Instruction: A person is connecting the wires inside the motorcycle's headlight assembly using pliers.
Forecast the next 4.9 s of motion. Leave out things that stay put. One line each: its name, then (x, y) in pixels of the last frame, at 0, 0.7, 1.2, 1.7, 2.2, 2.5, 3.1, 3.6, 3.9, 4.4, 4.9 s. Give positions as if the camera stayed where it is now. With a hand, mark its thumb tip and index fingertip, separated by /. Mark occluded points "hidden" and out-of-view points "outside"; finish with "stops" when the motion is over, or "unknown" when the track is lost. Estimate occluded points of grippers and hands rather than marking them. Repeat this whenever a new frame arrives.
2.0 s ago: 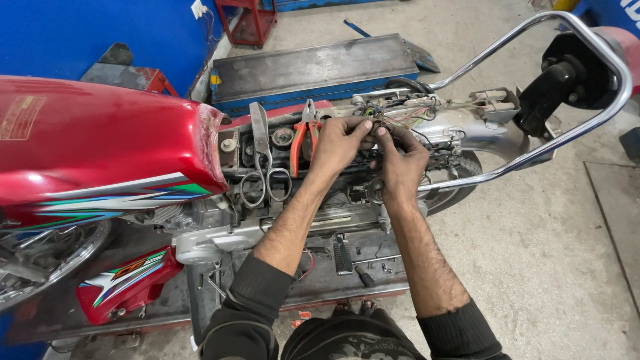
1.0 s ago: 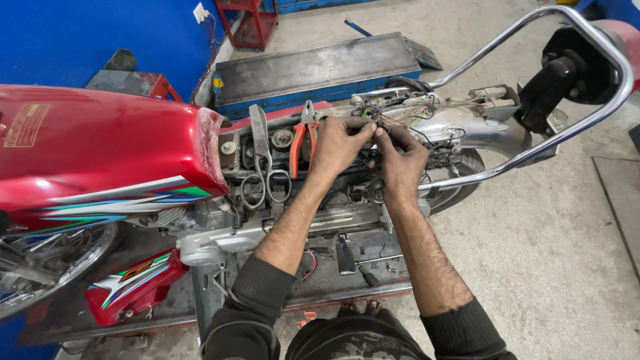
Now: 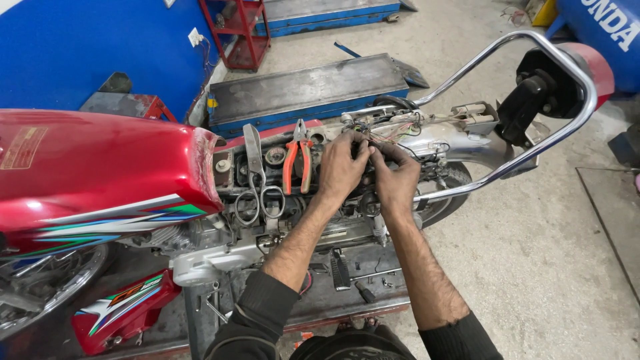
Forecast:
piece of black electrical tape: (370, 144) (368, 142) (369, 145) (369, 150) (374, 152) (373, 152) (373, 154) (372, 153) (375, 154) (379, 155) (384, 156)
left hand: (368, 145)/(366, 143) (360, 147)/(362, 146) (365, 148)/(368, 149) (359, 150)/(363, 144) (365, 154)/(367, 148) (369, 157)/(372, 149) (371, 162)/(374, 152) (370, 163)/(368, 148) (370, 167)/(367, 157) (370, 165)/(370, 157) (376, 160)/(379, 153)
right hand: (372, 149)/(372, 147) (384, 149)/(376, 141) (381, 148)/(378, 153) (380, 151)/(379, 154) (386, 157)/(383, 159) (381, 150)/(377, 151) (378, 155)/(381, 150) (376, 150)/(380, 147) (373, 154)/(378, 151) (375, 150)/(379, 149) (386, 158)/(388, 149)

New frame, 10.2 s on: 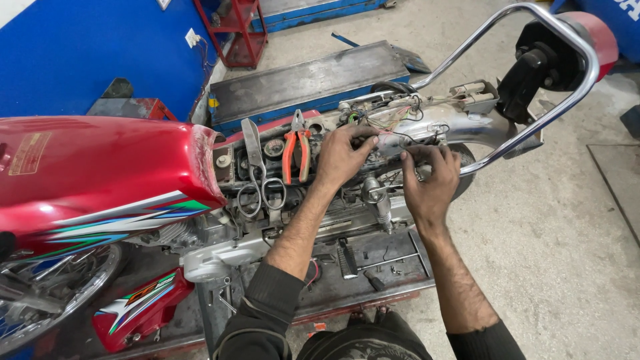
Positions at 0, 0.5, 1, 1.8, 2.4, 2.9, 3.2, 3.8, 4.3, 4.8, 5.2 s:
bundle of thin coloured wires: (383, 126) (383, 121) (388, 117) (395, 121) (381, 118) (373, 116) (370, 116) (369, 113) (367, 110) stops
piece of black electrical tape: hidden hidden hidden (431, 187) (407, 151) (384, 117) (373, 120) (367, 117) (364, 115) stops
left hand: (376, 139)/(378, 131) (375, 136)/(377, 133) (370, 126)/(372, 116) (379, 149)/(378, 149) (373, 129)/(363, 123) (366, 121)/(362, 121) (365, 125)/(365, 122) (361, 120)/(361, 115) (358, 118)/(361, 111) stops
right hand: (404, 152)/(408, 153) (419, 155)/(422, 156) (452, 135)/(458, 135) (430, 188)/(438, 181) (445, 188)/(443, 187) (387, 120)/(389, 119) (376, 119)/(376, 122) (371, 117)/(375, 123) (366, 114)/(365, 115) (371, 114)/(369, 116) (373, 113)/(369, 115)

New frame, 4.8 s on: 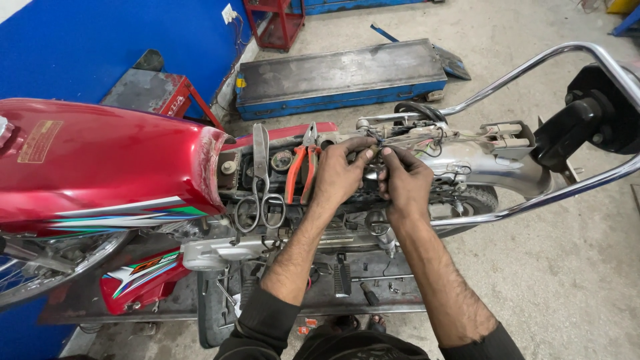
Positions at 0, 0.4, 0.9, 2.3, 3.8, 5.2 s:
left hand: (369, 152)/(375, 142) (373, 152)/(377, 141) (377, 153)/(374, 144) (373, 148)/(378, 143) (379, 155)/(380, 150) (385, 154)/(380, 148)
right hand: (385, 150)/(383, 149) (387, 148)/(383, 148) (387, 149)/(384, 149) (401, 152)/(394, 142) (394, 161)/(392, 163) (390, 170)/(390, 170)

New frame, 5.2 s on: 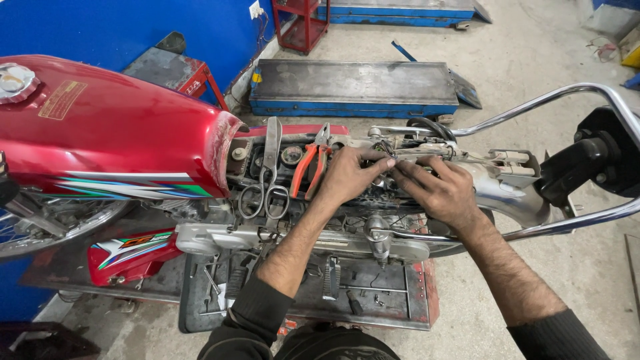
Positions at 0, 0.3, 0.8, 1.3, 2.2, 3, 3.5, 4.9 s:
left hand: (394, 161)/(390, 156) (388, 162)/(386, 157) (390, 166)/(388, 163) (381, 168)/(387, 160) (383, 177)/(385, 166) (386, 176)/(388, 167) (388, 177)/(385, 168) (393, 171)/(391, 165)
right hand: (399, 176)/(398, 176) (399, 178)/(399, 178) (403, 183)/(398, 182) (405, 179)/(398, 178) (398, 164)/(397, 170) (393, 162)/(400, 160) (395, 165)/(396, 159) (405, 164)/(404, 161)

